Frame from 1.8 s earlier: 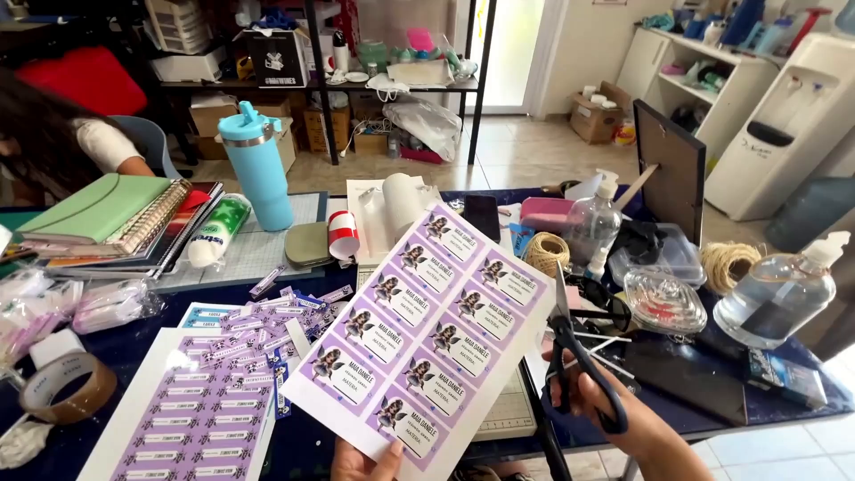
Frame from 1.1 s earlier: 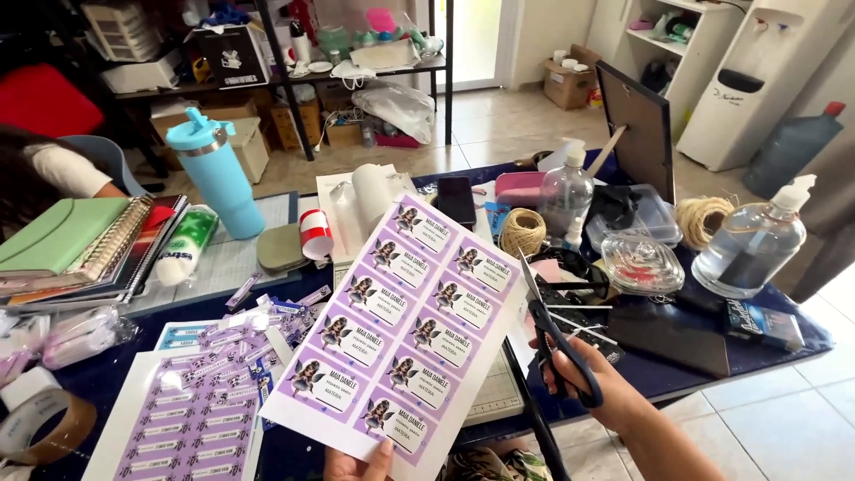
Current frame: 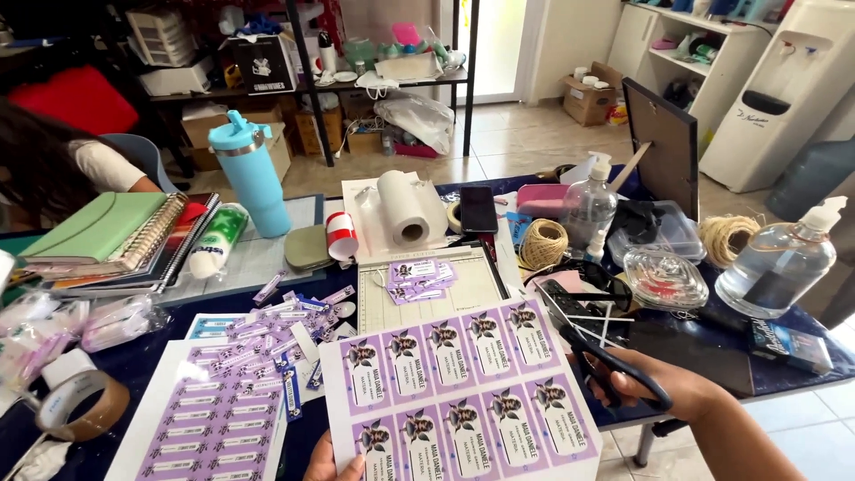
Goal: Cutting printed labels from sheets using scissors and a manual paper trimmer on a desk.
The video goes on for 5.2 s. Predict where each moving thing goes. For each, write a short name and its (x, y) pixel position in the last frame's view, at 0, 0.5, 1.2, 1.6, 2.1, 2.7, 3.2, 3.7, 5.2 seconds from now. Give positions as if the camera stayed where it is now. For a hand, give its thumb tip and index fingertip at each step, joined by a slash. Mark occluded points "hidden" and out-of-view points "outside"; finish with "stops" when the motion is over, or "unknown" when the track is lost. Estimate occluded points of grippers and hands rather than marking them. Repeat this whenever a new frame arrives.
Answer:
sheet of large purple name labels: (458, 394) (466, 399) (479, 408) (425, 347) (441, 384) (448, 387) (451, 386) (485, 393) (455, 419)
black-handled scissors: (592, 351) (594, 350) (591, 313) (585, 311) (560, 343) (563, 341) (558, 337) (596, 298) (604, 348)
left hand: (361, 456)/(351, 417) (368, 461)/(358, 420) (373, 451)/(375, 410) (401, 405)/(395, 369) (378, 415)/(382, 384) (386, 416)/(390, 386) (389, 416)/(393, 386) (412, 422)/(432, 381) (350, 428)/(358, 405)
right hand: (617, 377)/(575, 369) (612, 374)/(582, 372) (579, 358)/(575, 341) (548, 366)/(561, 351) (571, 382)/(535, 346) (572, 378)/(537, 339) (564, 370)/(539, 345) (561, 343)/(573, 327) (626, 379)/(571, 357)

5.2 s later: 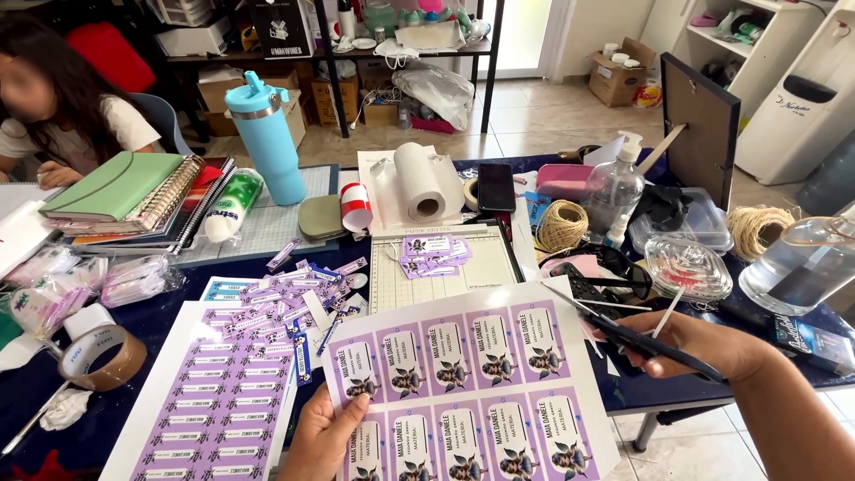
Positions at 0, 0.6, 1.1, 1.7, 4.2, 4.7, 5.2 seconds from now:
sheet of large purple name labels: (468, 397) (460, 407) (472, 397) (373, 335) (397, 354) (396, 360) (401, 352)
black-handled scissors: (628, 337) (626, 348) (625, 355) (579, 339) (591, 357) stops
paper trimmer's black blade arm: (512, 254) (512, 254) (512, 254) (512, 254) (512, 254) (512, 254) (544, 356)
left hand: (364, 398)/(372, 376) (360, 399)/(367, 382) (386, 381)/(393, 377) (297, 347)/(306, 337) (440, 392)/(429, 327) (489, 391)/(467, 340) (482, 395)/(460, 318)
right hand: (650, 369)/(590, 343) (648, 382)/(607, 361) (647, 386)/(615, 377) (595, 374)/(605, 356) (589, 428)/(576, 385) (552, 325)/(545, 322) (563, 462)/(587, 385)

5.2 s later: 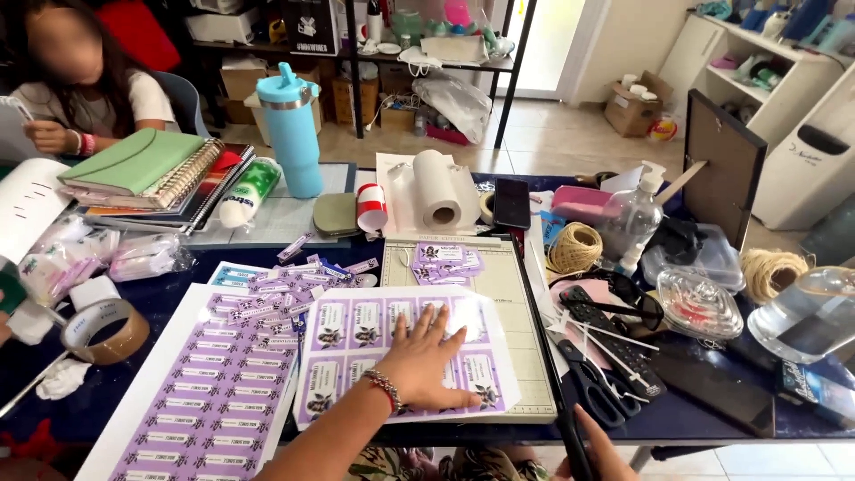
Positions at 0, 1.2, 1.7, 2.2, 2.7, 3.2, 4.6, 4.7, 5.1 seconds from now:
sheet of large purple name labels: (405, 353) (453, 340) stops
paper trimmer's black blade arm: (552, 367) (557, 353) (556, 353) (557, 352) (555, 352) (557, 356) (555, 356) (555, 357) (550, 344)
left hand: (481, 403)/(465, 326) (528, 391)/(513, 320) (529, 391)/(513, 320) (529, 389)/(513, 318) (528, 390)/(512, 319) (534, 391)/(510, 315) (549, 395)/(531, 329) stops
right hand: (552, 480)/(582, 406) (585, 452)/(588, 393) (587, 458)/(588, 395) (589, 459)/(588, 395) (588, 460)/(587, 394) (588, 463)/(586, 396) (586, 465)/(584, 396) (585, 463)/(584, 396) (554, 452)/(581, 400)

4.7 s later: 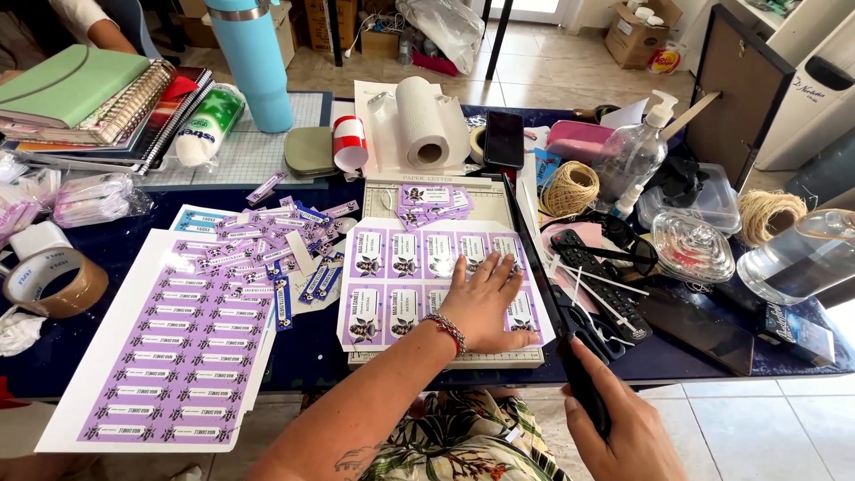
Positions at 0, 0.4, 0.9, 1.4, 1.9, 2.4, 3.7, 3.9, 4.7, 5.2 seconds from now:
sheet of large purple name labels: (444, 285) (443, 286) (441, 289) (440, 287) (437, 287) (437, 291) (436, 290) (437, 289) (442, 317) (361, 321)
paper trimmer's black blade arm: (549, 301) (543, 288) (541, 297) (539, 290) (538, 294) (539, 297) (566, 280) (567, 279) (565, 286) (567, 287)
left hand: (539, 339)/(522, 273) (541, 343)/(522, 267) (542, 351)/(521, 271) (541, 352)/(521, 271) (543, 353)/(522, 272) (542, 354)/(524, 272) (535, 343)/(530, 285) (537, 338)/(540, 298) (398, 378)/(454, 345) (358, 384)/(409, 311)
right hand: (573, 401)/(575, 338) (542, 392)/(571, 341) (554, 402)/(568, 349) (555, 397)/(567, 345) (555, 406)/(560, 354) (551, 406)/(557, 354) (598, 357)/(622, 324) (598, 357)/(621, 327) (591, 353)/(615, 326) (590, 353)/(614, 323)

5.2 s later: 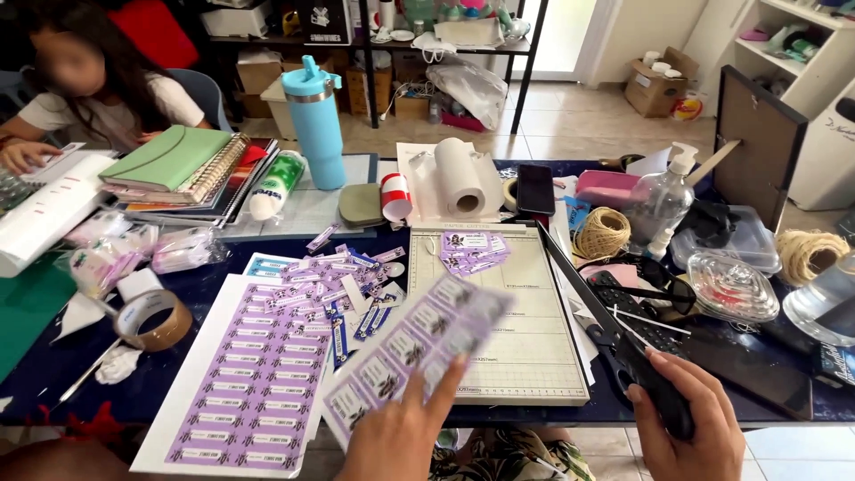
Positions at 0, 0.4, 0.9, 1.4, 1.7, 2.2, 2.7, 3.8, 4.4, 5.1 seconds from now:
sheet of large purple name labels: (414, 358) (427, 349) (437, 328) (464, 326) (490, 336) (485, 318) stops
paper trimmer's black blade arm: (608, 325) (607, 324) (613, 327) (610, 324) (605, 325) (596, 320) (590, 318) (589, 320) (590, 320) (593, 327)
left hand: (411, 419)/(459, 349) (459, 309)/(430, 293) (452, 430)/(477, 339) (516, 413)/(506, 372) (555, 359)/(529, 293) (556, 354)/(543, 276) (558, 348)/(544, 274) (557, 348)/(544, 276) (557, 348)/(544, 276) (576, 351)/(555, 278)
right hand: (635, 388)/(657, 358) (636, 385)/(656, 357) (632, 388)/(656, 358) (635, 389)/(657, 359) (636, 383)/(650, 368) (628, 382)/(636, 363) (625, 389)/(632, 379) (622, 399)/(630, 385) stops

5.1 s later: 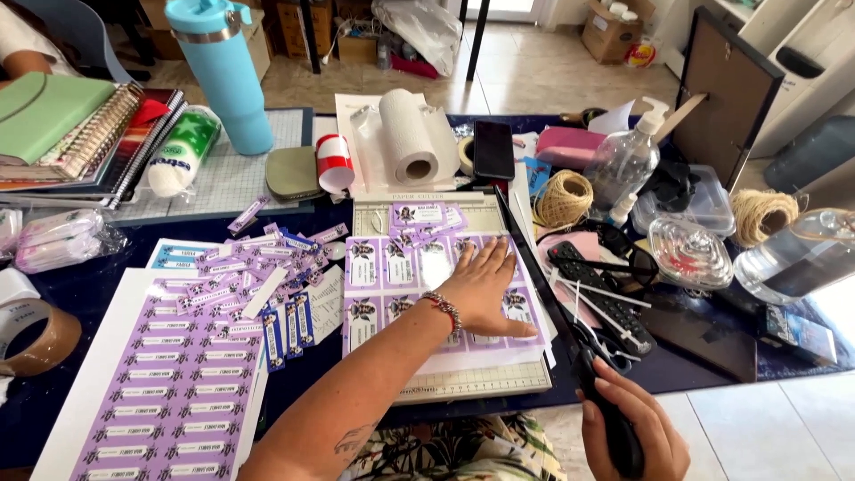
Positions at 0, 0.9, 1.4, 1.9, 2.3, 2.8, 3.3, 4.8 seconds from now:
sheet of large purple name labels: (441, 299) (443, 298) (443, 300) (443, 298) (441, 300) (447, 329) (498, 375) (478, 308)
paper trimmer's black blade arm: (558, 318) (558, 315) (559, 317) (544, 316) (541, 318) (584, 322) (588, 313) (611, 261)
left hand: (538, 336)/(515, 253) (540, 343)/(517, 262) (540, 345)/(517, 262) (542, 354)/(518, 263) (541, 353)/(519, 266) (553, 377)/(517, 287) (507, 354)/(464, 281) (447, 381)/(465, 351)
right hand: (586, 400)/(597, 387) (598, 419)/(596, 371) (585, 425)/(593, 372) (569, 429)/(579, 381) (557, 436)/(568, 394) (618, 416)/(639, 370) (620, 392)/(647, 346) (642, 298)/(673, 254)

